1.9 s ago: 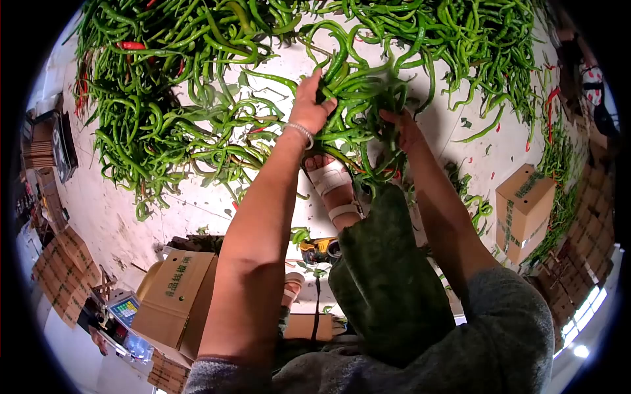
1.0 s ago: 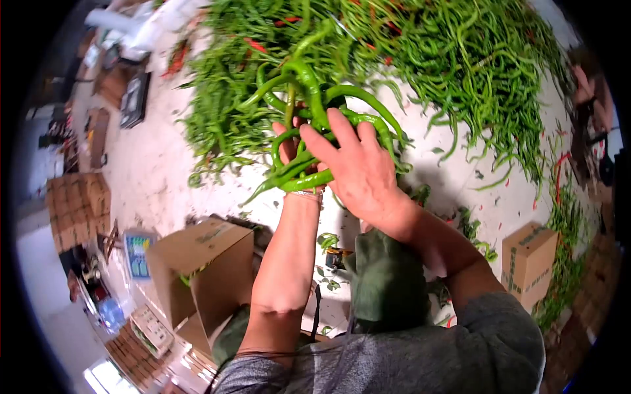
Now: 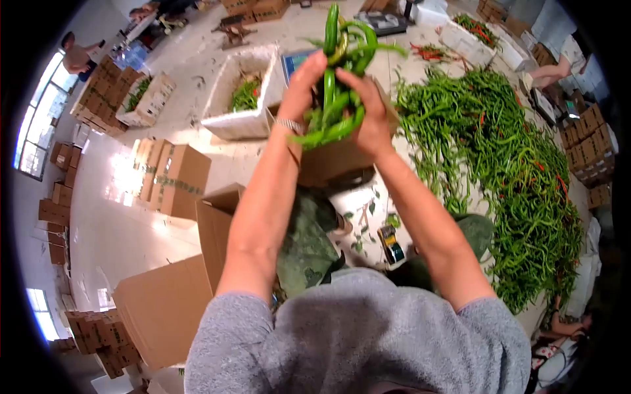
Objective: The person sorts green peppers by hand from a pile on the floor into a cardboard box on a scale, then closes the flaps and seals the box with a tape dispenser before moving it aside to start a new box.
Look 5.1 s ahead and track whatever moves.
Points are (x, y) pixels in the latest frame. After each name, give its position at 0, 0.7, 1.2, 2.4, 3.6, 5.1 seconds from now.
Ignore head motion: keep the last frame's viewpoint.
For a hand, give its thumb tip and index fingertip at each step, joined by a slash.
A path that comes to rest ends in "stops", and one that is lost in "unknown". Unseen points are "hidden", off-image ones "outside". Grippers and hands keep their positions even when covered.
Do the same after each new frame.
large bunch of green peppers: (339, 84) (330, 142) (330, 142) (330, 142) (330, 142) hidden
left hand: (320, 59)/(334, 55) (319, 99)/(313, 100) (394, 221)/(404, 212) (382, 210)/(394, 203) (398, 209)/(406, 199) (467, 213)/(467, 217)
right hand: (344, 108)/(342, 76) (369, 96)/(377, 87) (324, 123)/(321, 120) (378, 125)/(365, 129) (396, 115)/(394, 104) (448, 259)/(451, 257)

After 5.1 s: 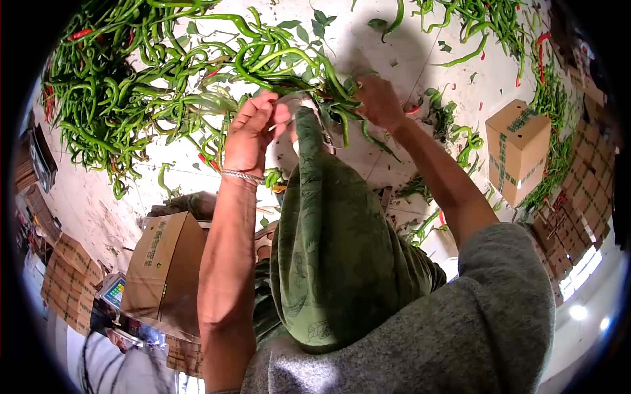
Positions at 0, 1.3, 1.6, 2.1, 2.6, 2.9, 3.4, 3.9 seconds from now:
handful of small green peppers: hidden (229, 145) (203, 165) (204, 162) (201, 168) (189, 171) (182, 163) (178, 152)
long light green pepper: hidden hidden (224, 21) (224, 21) (224, 21) (217, 19) (249, 25) hidden
left hand: (265, 104)/(275, 98) (234, 150)/(236, 140) (194, 168)/(202, 152) (197, 168)/(199, 145) (192, 168)/(196, 154) (177, 171)/(185, 161) (172, 164)/(178, 150) (171, 155)/(176, 140)
right hand: (360, 106)/(360, 96) (258, 151)/(248, 142) (271, 88)/(273, 77) (242, 119)/(229, 108) (332, 98)/(333, 92) (237, 31)/(241, 16) (270, 40)/(259, 48) outside

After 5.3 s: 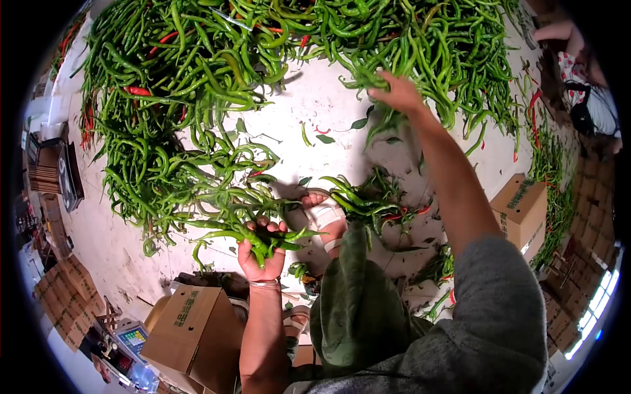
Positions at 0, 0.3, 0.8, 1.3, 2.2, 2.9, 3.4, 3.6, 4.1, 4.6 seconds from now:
handful of small green peppers: (258, 239) (257, 241) (262, 246) (265, 242) (269, 243) (267, 239) (266, 240) (263, 243) (219, 365) outside
cluster of curly green peppers: (367, 81) (341, 139) (339, 141) (339, 141) (339, 141) (339, 141) (339, 141) (339, 141) (339, 141) hidden
bunch of long curved green peppers: hidden hidden hidden hidden hidden (405, 90) (401, 100) (399, 131) (500, 175) hidden
left hand: (247, 241)/(252, 227) (245, 240)/(252, 227) (254, 248)/(261, 234) (256, 240)/(263, 227) (261, 242)/(268, 228) (257, 236)/(264, 223) (255, 238)/(262, 224) (253, 244)/(261, 230) outside/(220, 387) outside
right hand: (372, 94)/(380, 73) (357, 155)/(345, 137) (415, 122)/(415, 116) (447, 75)/(453, 75) (419, 134)/(422, 120) (417, 88)/(409, 73) (404, 121)/(394, 111) (400, 155)/(394, 142) (530, 201)/(526, 163) unknown

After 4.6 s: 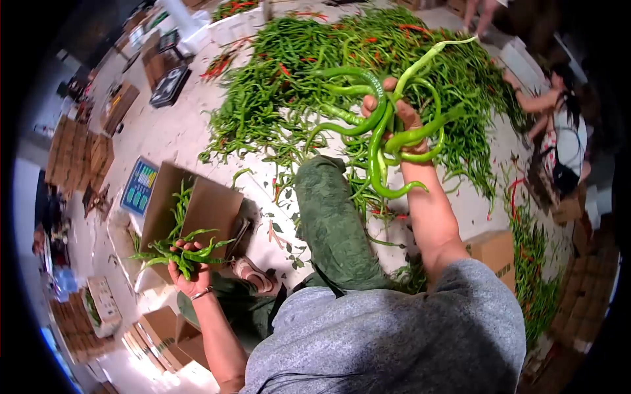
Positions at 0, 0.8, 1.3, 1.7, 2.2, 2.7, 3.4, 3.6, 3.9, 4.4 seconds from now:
handful of small green peppers: (184, 256) (127, 259) (109, 258) hidden hidden hidden hidden hidden hidden hidden
bunch of long curved green peppers: (394, 118) (165, 183) (158, 197) (160, 205) (174, 225) stops
single green pepper with hooked stem: hidden hidden hidden (120, 236) (135, 243) (122, 262) (117, 259) (118, 260) (119, 270) (116, 320)
left hand: (171, 262)/(172, 249) (123, 269)/(124, 259) (139, 234)/(140, 231) (123, 240)/(118, 239) (127, 245)/(127, 244) (110, 278)/(112, 271) (114, 275)/(116, 268) (115, 274)/(116, 267) (122, 282)/(122, 278) (123, 340)/(126, 334)
right hand: (403, 105)/(387, 85) (144, 172)/(133, 173) (140, 190)/(141, 194) (145, 195)/(149, 188) (165, 206)/(177, 193) (85, 260)/(85, 270) (69, 286)/(87, 306) (68, 288)/(90, 311) (67, 317)/(101, 347) (117, 378)/(144, 372)

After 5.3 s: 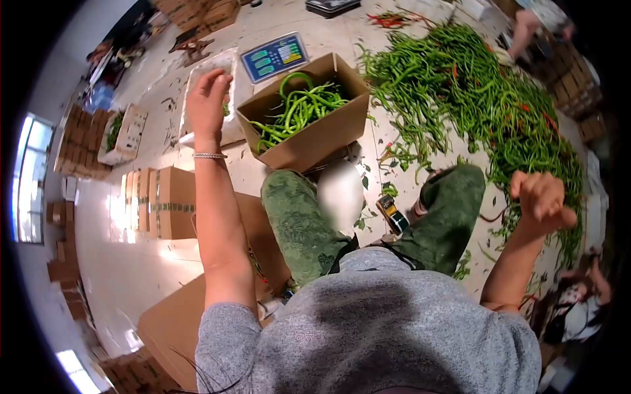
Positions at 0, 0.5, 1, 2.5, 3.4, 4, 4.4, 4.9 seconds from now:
left hand: (223, 77)/(224, 71) (289, 86)/(281, 81) (316, 92)/(308, 90) (470, 139)/(477, 144) (482, 158)/(481, 163) (463, 143)/(465, 145) (464, 140)/(466, 143) (469, 148)/(471, 150)
right hand: (575, 215)/(538, 218) (488, 274)/(483, 275) (477, 252)/(474, 254) (500, 208)/(500, 210) (483, 167)/(484, 167) (500, 189)/(499, 187) (508, 193)/(509, 189) (529, 192)/(525, 190)

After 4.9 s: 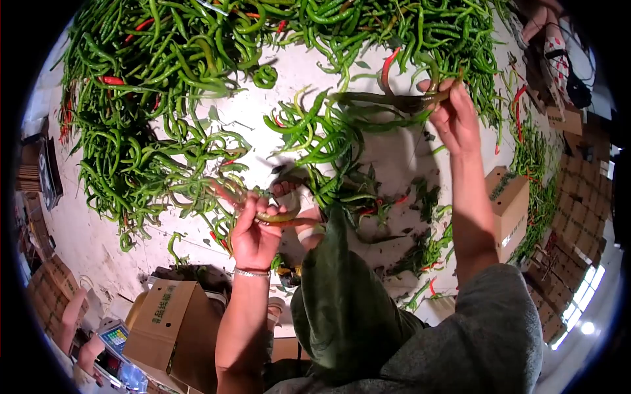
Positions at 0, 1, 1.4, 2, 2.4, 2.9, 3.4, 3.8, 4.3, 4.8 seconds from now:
handful of red and brown peppers: (266, 214) (269, 203) (245, 211) (252, 208) (241, 204) (269, 194) (280, 201) (295, 201) (230, 267) outside
long yellow-brown pepper: hidden hidden hidden hidden (340, 14) (349, 68) (380, 52) (353, 147) (343, 128) outside
left hand: (246, 202)/(253, 195) (280, 202)/(278, 196) (235, 206)/(236, 178) (239, 198)/(238, 185) (226, 199)/(226, 186) (254, 194)/(257, 177) (268, 192)/(272, 177) (283, 184)/(296, 175) (214, 269)/(210, 235) outside
right hand: (454, 87)/(442, 87) (393, 31)/(396, 25) (387, 54)/(385, 54) (379, 24)/(391, 5) (373, 20)/outside (377, 70)/(378, 61) (387, 90)/(386, 88) (343, 182)/(331, 181) (340, 214)/(330, 199) outside

